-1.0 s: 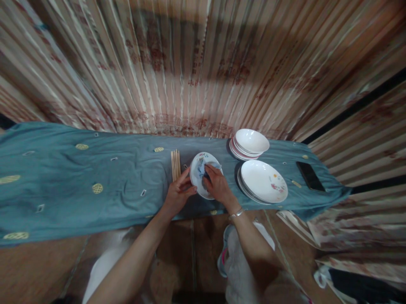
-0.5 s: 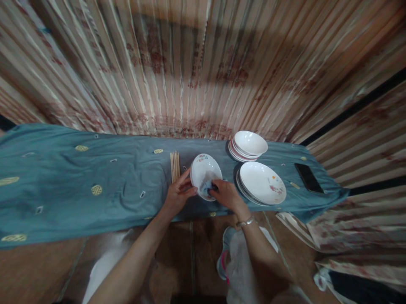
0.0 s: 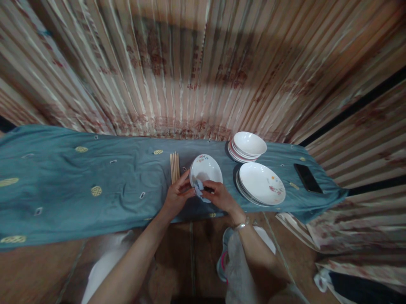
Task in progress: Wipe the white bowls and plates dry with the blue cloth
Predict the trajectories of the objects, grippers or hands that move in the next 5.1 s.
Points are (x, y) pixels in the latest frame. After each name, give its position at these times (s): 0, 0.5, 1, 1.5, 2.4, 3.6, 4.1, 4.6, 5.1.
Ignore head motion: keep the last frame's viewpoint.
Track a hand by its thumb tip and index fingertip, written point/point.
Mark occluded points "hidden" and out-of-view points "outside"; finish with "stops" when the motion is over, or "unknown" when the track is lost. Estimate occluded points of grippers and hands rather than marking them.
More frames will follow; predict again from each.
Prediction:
white floral bowl: (206, 177) (206, 177) (206, 178) (205, 178) (205, 181) (199, 172) (194, 171) stops
small blue cloth: (199, 188) (195, 177) (204, 165) (213, 179) (214, 193) (213, 164) (197, 150) (215, 156) (217, 164)
left hand: (199, 191)/(192, 169) (198, 190)/(191, 170) (198, 191)/(192, 170) (199, 191)/(191, 170) (194, 185)/(189, 170) (186, 168)/(185, 170) (184, 170)/(183, 170) (180, 169)/(181, 170) (179, 171)/(183, 171)
right hand: (199, 192)/(196, 190) (194, 185)/(190, 170) (200, 175)/(200, 160) (211, 187)/(210, 179) (208, 199)/(212, 203) (214, 167)/(207, 154) (193, 164)/(190, 149) (216, 158)/(212, 150) (216, 164)/(212, 158)

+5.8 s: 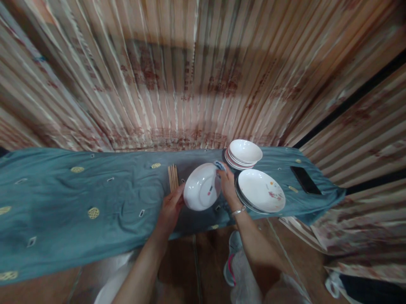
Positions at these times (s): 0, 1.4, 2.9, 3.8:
white floral bowl: (202, 187) (193, 188) stops
small blue cloth: (219, 167) (204, 174) (189, 196) (201, 178)
left hand: (185, 189)/(189, 188) (178, 187)/(182, 186) (176, 186)/(181, 184) (181, 186)/(183, 180)
right hand: (219, 170)/(214, 163) (207, 175)/(204, 164) (187, 218)/(185, 197) (198, 190)/(199, 172)

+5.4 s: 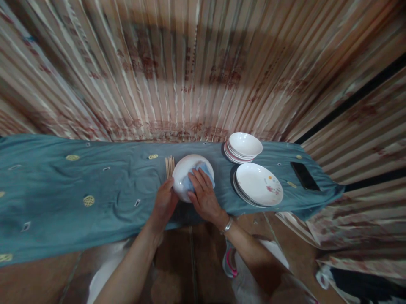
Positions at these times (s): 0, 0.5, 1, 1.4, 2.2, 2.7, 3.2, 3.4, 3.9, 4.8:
small blue cloth: (200, 171) (201, 173) (204, 183) (204, 193) (189, 184) (185, 178) (199, 168) (205, 169) (209, 187) (194, 176)
left hand: (176, 177)/(179, 175) (175, 177)/(180, 172) (172, 178)/(175, 173) (171, 177)/(176, 171) (176, 177)/(180, 175) (180, 178)/(180, 179) (184, 179)/(185, 181) (184, 179)/(184, 181) (181, 178)/(181, 179) (185, 181)/(185, 182)
right hand: (189, 193)/(188, 174) (198, 185)/(197, 170) (206, 191)/(206, 176) (206, 201)/(205, 185) (189, 200)/(177, 191) (183, 191)/(176, 177) (200, 172)/(198, 159) (206, 173)/(205, 160) (208, 187)/(208, 177) (190, 193)/(186, 177)

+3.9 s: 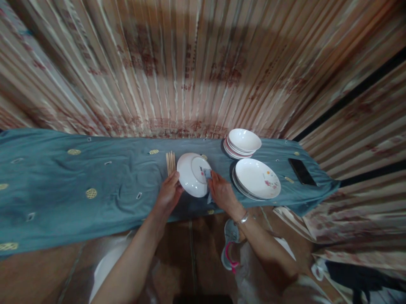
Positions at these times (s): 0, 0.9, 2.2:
small blue cloth: (209, 181) (194, 170) (205, 158)
left hand: (182, 171)/(182, 173) (186, 174)/(186, 175) (190, 177)/(192, 178)
right hand: (208, 181)/(207, 171) (190, 185)/(187, 170) (209, 155)/(202, 151)

